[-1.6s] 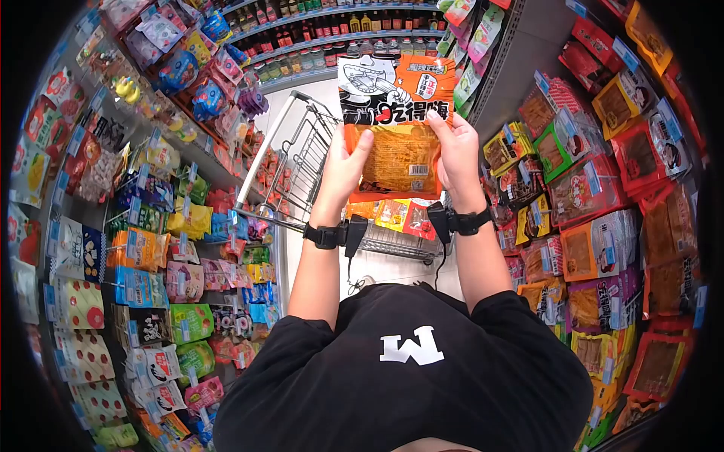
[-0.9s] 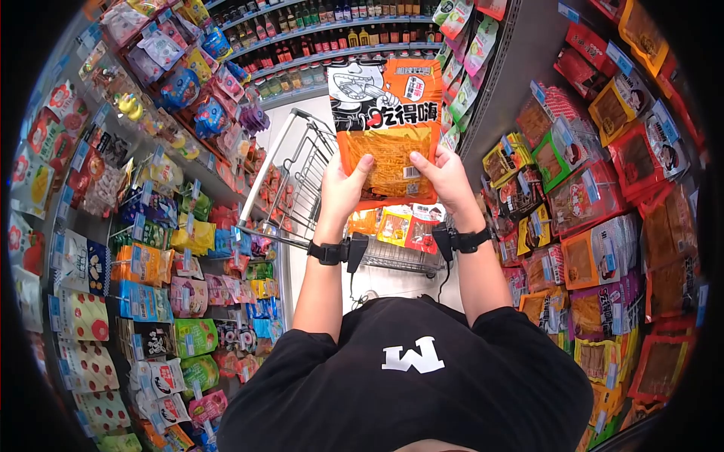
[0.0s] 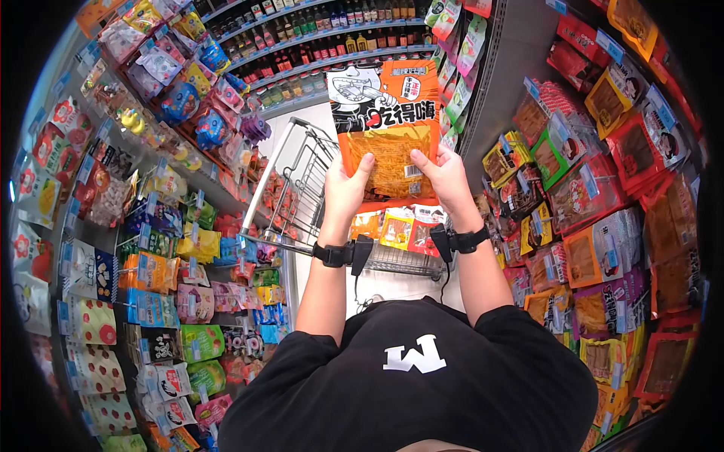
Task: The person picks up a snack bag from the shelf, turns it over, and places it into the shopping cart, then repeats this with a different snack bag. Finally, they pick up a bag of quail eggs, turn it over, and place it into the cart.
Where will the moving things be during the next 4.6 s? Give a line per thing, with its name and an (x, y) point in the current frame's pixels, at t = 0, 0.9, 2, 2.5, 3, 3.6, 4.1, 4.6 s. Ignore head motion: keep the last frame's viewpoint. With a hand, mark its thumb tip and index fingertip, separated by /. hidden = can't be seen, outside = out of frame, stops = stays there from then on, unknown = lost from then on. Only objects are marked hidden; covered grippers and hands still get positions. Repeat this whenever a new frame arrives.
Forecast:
orange snack bag with black-and-white cartoon: (386, 132) (417, 147) (395, 146) (355, 143) (317, 136) (336, 138) (354, 136) (373, 167)
left hand: (371, 155)/(369, 146) (407, 185)/(397, 165) (407, 201)/(385, 169) (363, 195)/(347, 168) (313, 180)/(307, 161) (329, 180)/(332, 160) (328, 160)/(321, 150) (362, 182)/(359, 179)

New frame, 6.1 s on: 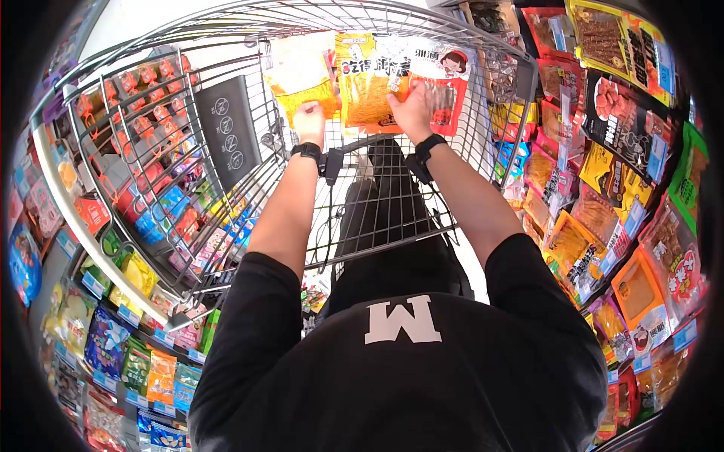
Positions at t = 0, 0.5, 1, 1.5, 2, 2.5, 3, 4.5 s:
left hand: (320, 106)/(317, 104) (309, 120)/(315, 123) (307, 109)/(299, 108) (306, 105)/(309, 105) (290, 133)/(293, 131) (302, 252)/(299, 243) (319, 260)/(313, 252) (371, 278)/(363, 270)
right hand: (392, 97)/(415, 85) (351, 117)/(352, 105) (363, 116)/(365, 109) (380, 114)/(381, 109) (399, 123)/(399, 116) (472, 229)/(480, 213) (465, 286)/(460, 288) (472, 303)/(470, 303)

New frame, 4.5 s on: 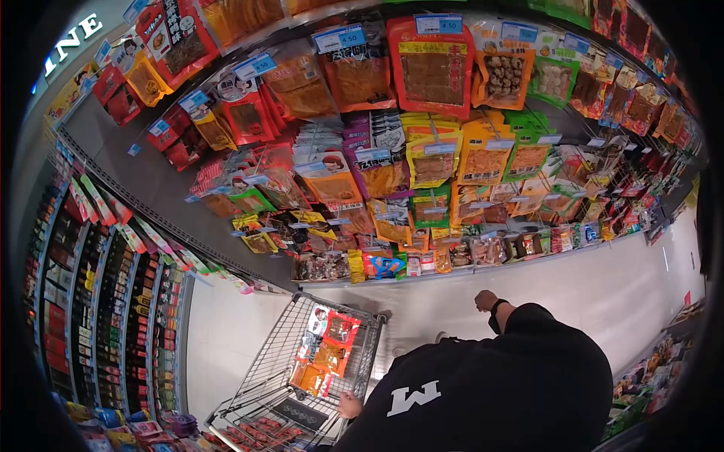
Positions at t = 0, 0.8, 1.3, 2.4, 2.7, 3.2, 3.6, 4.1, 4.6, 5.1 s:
red dried tofu bag with yellow stripe: (432, 70) (432, 70) (432, 70) (431, 64) (434, 73) (439, 76) (433, 113) (381, 198) (370, 219) (388, 266)
left hand: (350, 391)/(348, 394) (360, 394)/(362, 399) (356, 367)/(354, 371) (413, 73)/(397, 64) (411, 79)/(415, 85) (411, 82)/(420, 84) (400, 116)/(412, 116) (353, 217)/(363, 208) (346, 242)/(352, 233) (379, 295)/(378, 283)
right hand: (479, 309)/(480, 311) (493, 291)/(494, 293) (503, 246)/(501, 246) (467, 85)/(471, 72) (470, 74)/(464, 79) (482, 78)/(469, 83) (476, 107)/(462, 107) (416, 183)/(403, 184) (407, 202)/(393, 202) (415, 234)/(401, 241)

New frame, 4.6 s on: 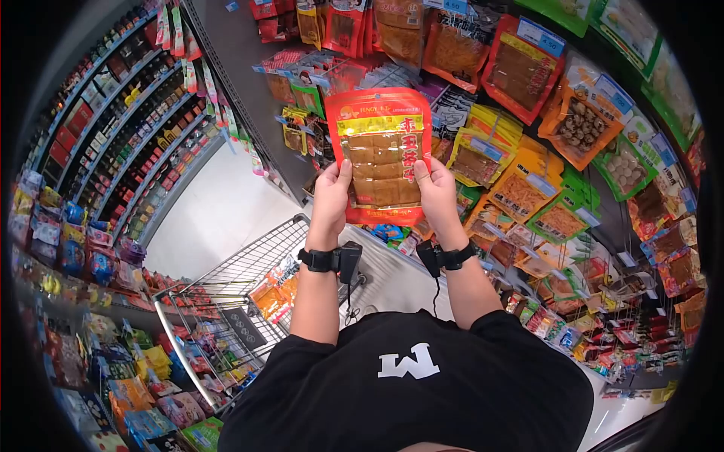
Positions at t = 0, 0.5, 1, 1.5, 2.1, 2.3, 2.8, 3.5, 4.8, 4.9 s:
red dried tofu bag with yellow stripe: (381, 157) (364, 202) (329, 239) (248, 249) (202, 240) (198, 233) (199, 220) (201, 202) (198, 208) (198, 208)
left hand: (347, 160)/(359, 158) (341, 218)/(350, 210) (312, 267)/(313, 255) (225, 275)/(228, 265) (177, 260)/(181, 252) (174, 254)/(178, 246) (183, 236)/(182, 229) (181, 232)/(172, 228) (179, 239)/(187, 230) (179, 239)/(188, 231)
right hand: (418, 160)/(407, 154) (408, 192)/(394, 192) (363, 238)/(352, 229) (265, 239)/(257, 237) (211, 225)/(206, 227) (205, 218)/(200, 221) (206, 213)/(208, 195) (216, 190)/(208, 188) (213, 198)/(207, 191) (213, 198)/(207, 192)

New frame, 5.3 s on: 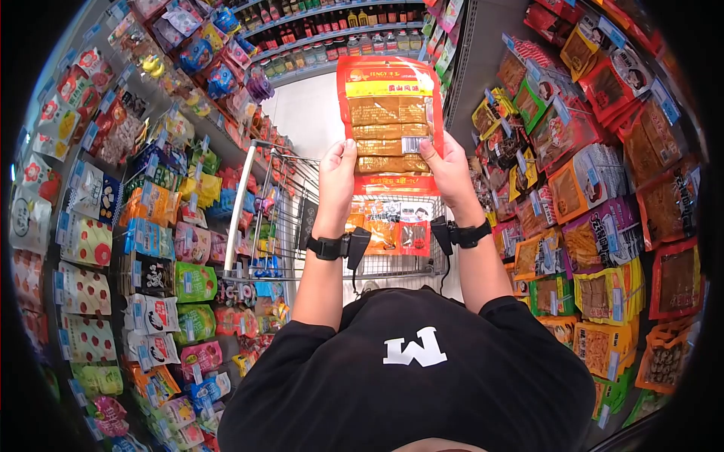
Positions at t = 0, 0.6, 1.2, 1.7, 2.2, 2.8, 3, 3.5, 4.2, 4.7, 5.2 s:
red dried tofu bag with yellow stripe: (390, 125) (391, 126) (391, 129) (391, 130) (390, 129) (379, 125) (395, 116) (398, 118) (372, 127) (407, 162) (406, 236)
left hand: (352, 140)/(366, 139) (360, 145)/(370, 137) (362, 145)/(372, 137) (359, 147)/(368, 140) (363, 150)/(371, 144) (373, 159)/(369, 141) (400, 183)/(389, 142) (365, 159)/(334, 124) (318, 148)/(316, 140) (356, 168)/(356, 160) (380, 220)/(383, 219)
right hand: (423, 139)/(417, 124) (417, 154)/(420, 127) (416, 156)/(419, 130) (424, 150)/(420, 126) (419, 153)/(417, 129) (393, 158)/(400, 128) (381, 158)/(396, 128) (413, 145)/(409, 126) (374, 147)/(371, 131) (399, 175)/(399, 164) (412, 224)/(411, 221)

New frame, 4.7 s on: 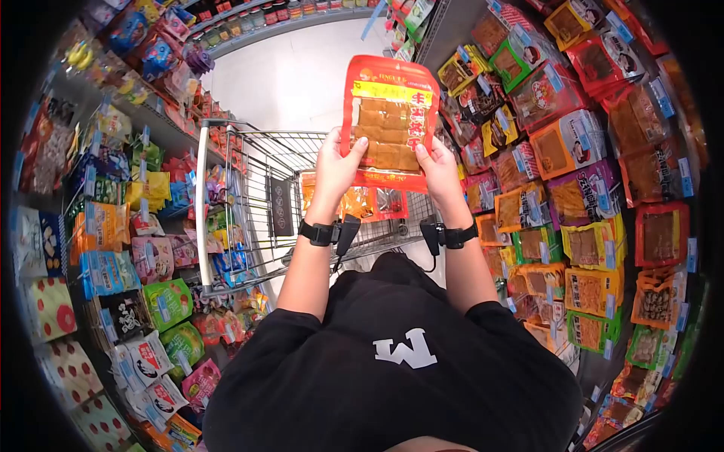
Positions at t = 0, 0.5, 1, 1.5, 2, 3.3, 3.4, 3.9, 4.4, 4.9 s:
red dried tofu bag with yellow stripe: (389, 124) (382, 204) (365, 229) (381, 227) (383, 209) (388, 200) stops
left hand: (366, 139)/(361, 129) (368, 191)/(371, 189) (358, 207)/(359, 208) (380, 206)/(376, 205) (382, 196)/(371, 189) (355, 227)/(348, 230) (357, 248)/(354, 244) (360, 267)/(363, 262) (371, 284)/(368, 274) (384, 300)/(381, 293)
right hand: (417, 145)/(412, 131) (404, 191)/(401, 187) (383, 210)/(382, 210) (399, 208)/(399, 207) (396, 191)/(405, 178) (392, 235)/(394, 235) (397, 238)/(399, 239) (415, 270)/(410, 256) (444, 359)/(443, 361) (439, 374)/(439, 373)

